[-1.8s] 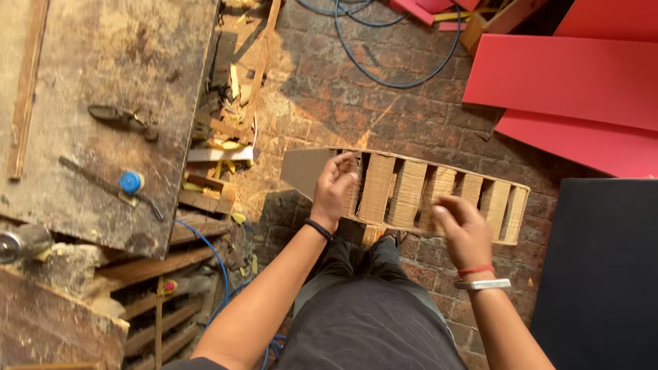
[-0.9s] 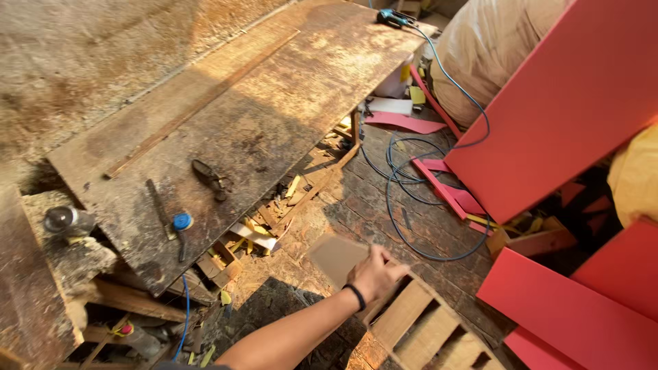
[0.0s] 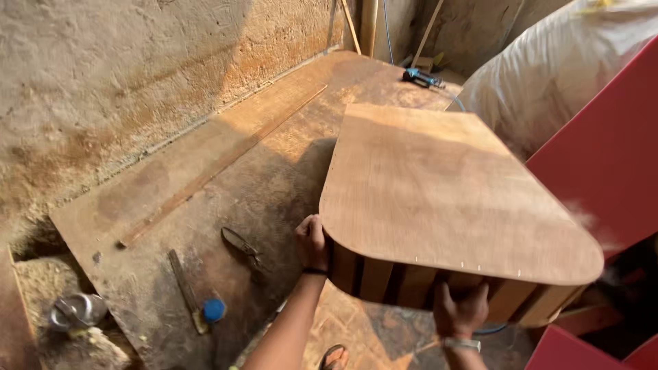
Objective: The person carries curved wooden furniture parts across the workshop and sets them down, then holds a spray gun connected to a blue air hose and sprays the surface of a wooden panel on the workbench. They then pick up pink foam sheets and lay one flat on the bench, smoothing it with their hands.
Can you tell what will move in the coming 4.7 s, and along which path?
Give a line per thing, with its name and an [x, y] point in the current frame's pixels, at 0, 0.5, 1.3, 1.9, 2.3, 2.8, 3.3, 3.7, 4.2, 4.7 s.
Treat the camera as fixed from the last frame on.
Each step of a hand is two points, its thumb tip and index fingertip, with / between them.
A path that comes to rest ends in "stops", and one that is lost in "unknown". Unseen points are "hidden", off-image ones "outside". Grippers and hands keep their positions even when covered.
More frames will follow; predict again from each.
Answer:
curved slatted wooden furniture part: [452, 206] [384, 143] [402, 252] hidden hidden hidden hidden hidden hidden hidden
left hand: [316, 204]/[321, 217] [287, 186]/[290, 199] outside unknown
right hand: [442, 277]/[465, 273] [366, 221]/[380, 235] outside unknown

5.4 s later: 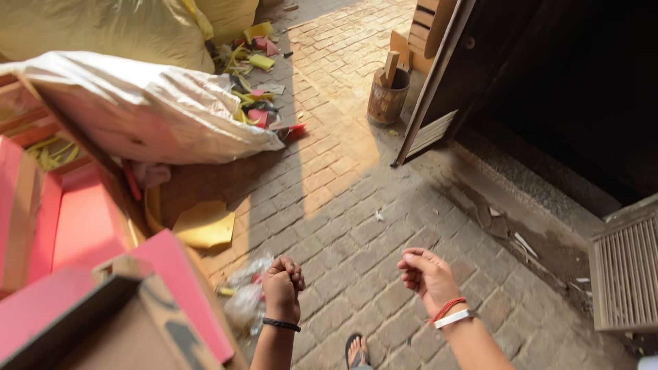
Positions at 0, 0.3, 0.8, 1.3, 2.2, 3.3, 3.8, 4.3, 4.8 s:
curved slatted wooden furniture part: [432, 26] [432, 26] [432, 26] [432, 26] outside outside outside outside outside
left hand: [295, 278]/[291, 271] [329, 179]/[328, 172] [314, 65]/[314, 58] [371, 8]/[377, 8] outside outside outside outside outside
right hand: [410, 257]/[408, 254] [432, 173]/[429, 175] [398, 52]/[396, 53] [422, 30]/[420, 31] [444, 29]/[445, 36] outside/[400, 1] [400, 18]/[396, 27] [411, 20]/[422, 29] outside/[406, 10]

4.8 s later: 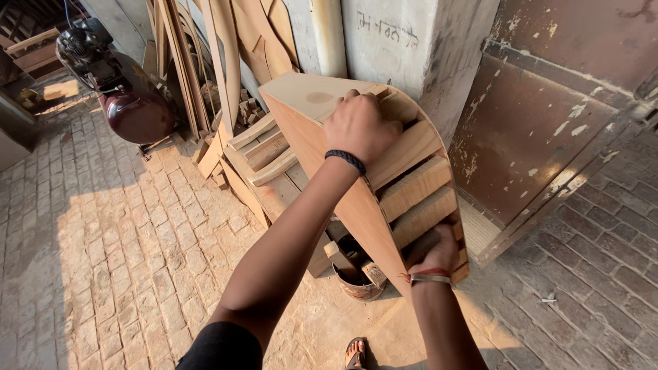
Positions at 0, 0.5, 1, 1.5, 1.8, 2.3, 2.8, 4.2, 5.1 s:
curved slatted wooden furniture part: [370, 175] outside outside outside outside outside outside hidden hidden
left hand: [395, 127]/[375, 116] outside outside/[647, 343] outside outside outside outside unknown
right hand: [437, 224]/[435, 218] outside outside outside outside outside outside unknown

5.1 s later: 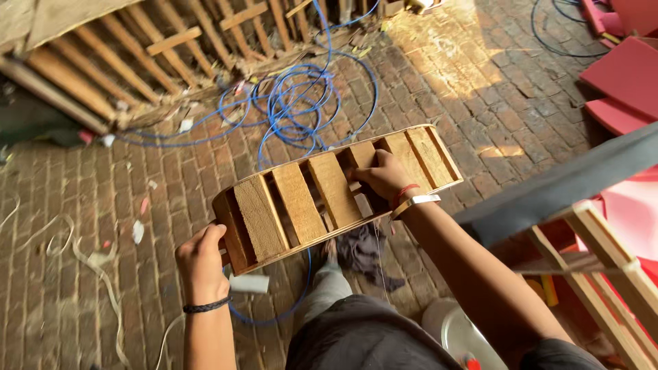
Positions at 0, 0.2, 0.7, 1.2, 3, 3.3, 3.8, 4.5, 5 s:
curved slatted wooden furniture part: [334, 197] [356, 121] [477, 31] [572, 23] outside hidden hidden hidden hidden
left hand: [217, 229]/[223, 229] [255, 127]/[258, 127] outside/[403, 1] outside outside outside outside outside outside
right hand: [350, 172]/[359, 165] [372, 103]/[378, 98] [502, 28]/[504, 31] [599, 26]/[605, 30] outside outside outside outside outside

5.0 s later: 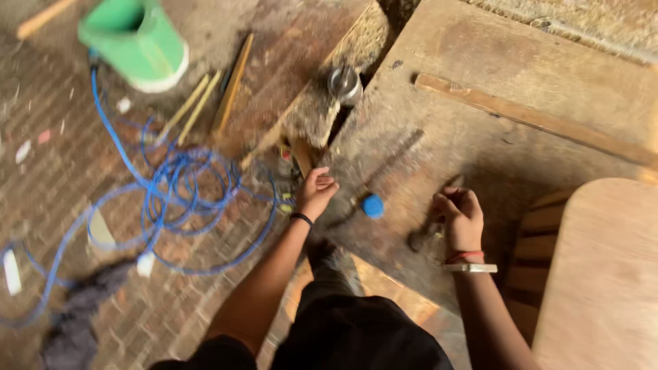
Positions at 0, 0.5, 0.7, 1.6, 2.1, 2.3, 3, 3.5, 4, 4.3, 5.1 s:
metal spray gun: [345, 84] [344, 93] [340, 92] outside outside outside outside outside outside outside outside
blue air hose: [190, 195] [190, 195] [190, 195] [406, 325] outside outside outside [396, 361] [441, 345] outside outside
left hand: [342, 181]/[331, 164] [358, 117]/[333, 78] [351, 119]/[334, 73] [393, 335]/[404, 325] [366, 319]/[354, 315] [378, 316]/[369, 314] [375, 331]/[372, 322] [373, 280]/[368, 276] [393, 278]/[390, 276] [440, 307]/[432, 304] outside/[601, 367]
right hand: [440, 194]/[446, 190] [397, 190]/[401, 189] [383, 196]/[386, 196] [596, 348]/[643, 361] outside outside outside outside outside outside outside

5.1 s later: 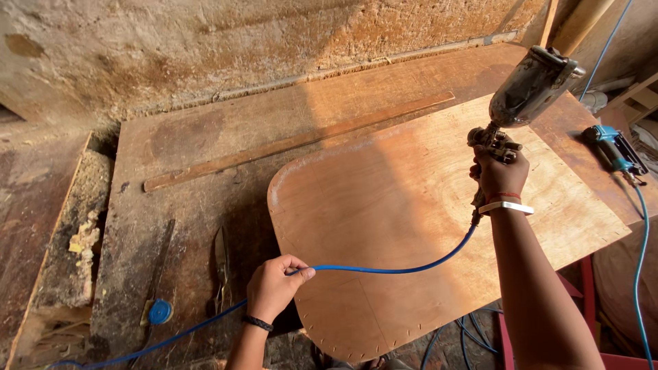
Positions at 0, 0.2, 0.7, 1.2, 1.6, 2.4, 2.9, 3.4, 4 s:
metal spray gun: [522, 105] [548, 99] [625, 79] outside outside outside [531, 302] [443, 226] [432, 201]
blue air hose: [370, 270] [396, 264] [460, 246] [500, 287] [525, 334] outside outside outside outside
left hand: [311, 271]/[303, 273] [339, 267]/[329, 268] [412, 261]/[399, 263] [446, 285]/[431, 284] [466, 319]/[450, 315] outside outside outside outside
right hand: [477, 145]/[481, 143] [502, 138]/[505, 140] [568, 118]/[574, 118] [618, 175]/[627, 166] outside [640, 338]/[643, 322] [512, 364]/[507, 343] [422, 297]/[423, 263] [419, 273]/[417, 241]

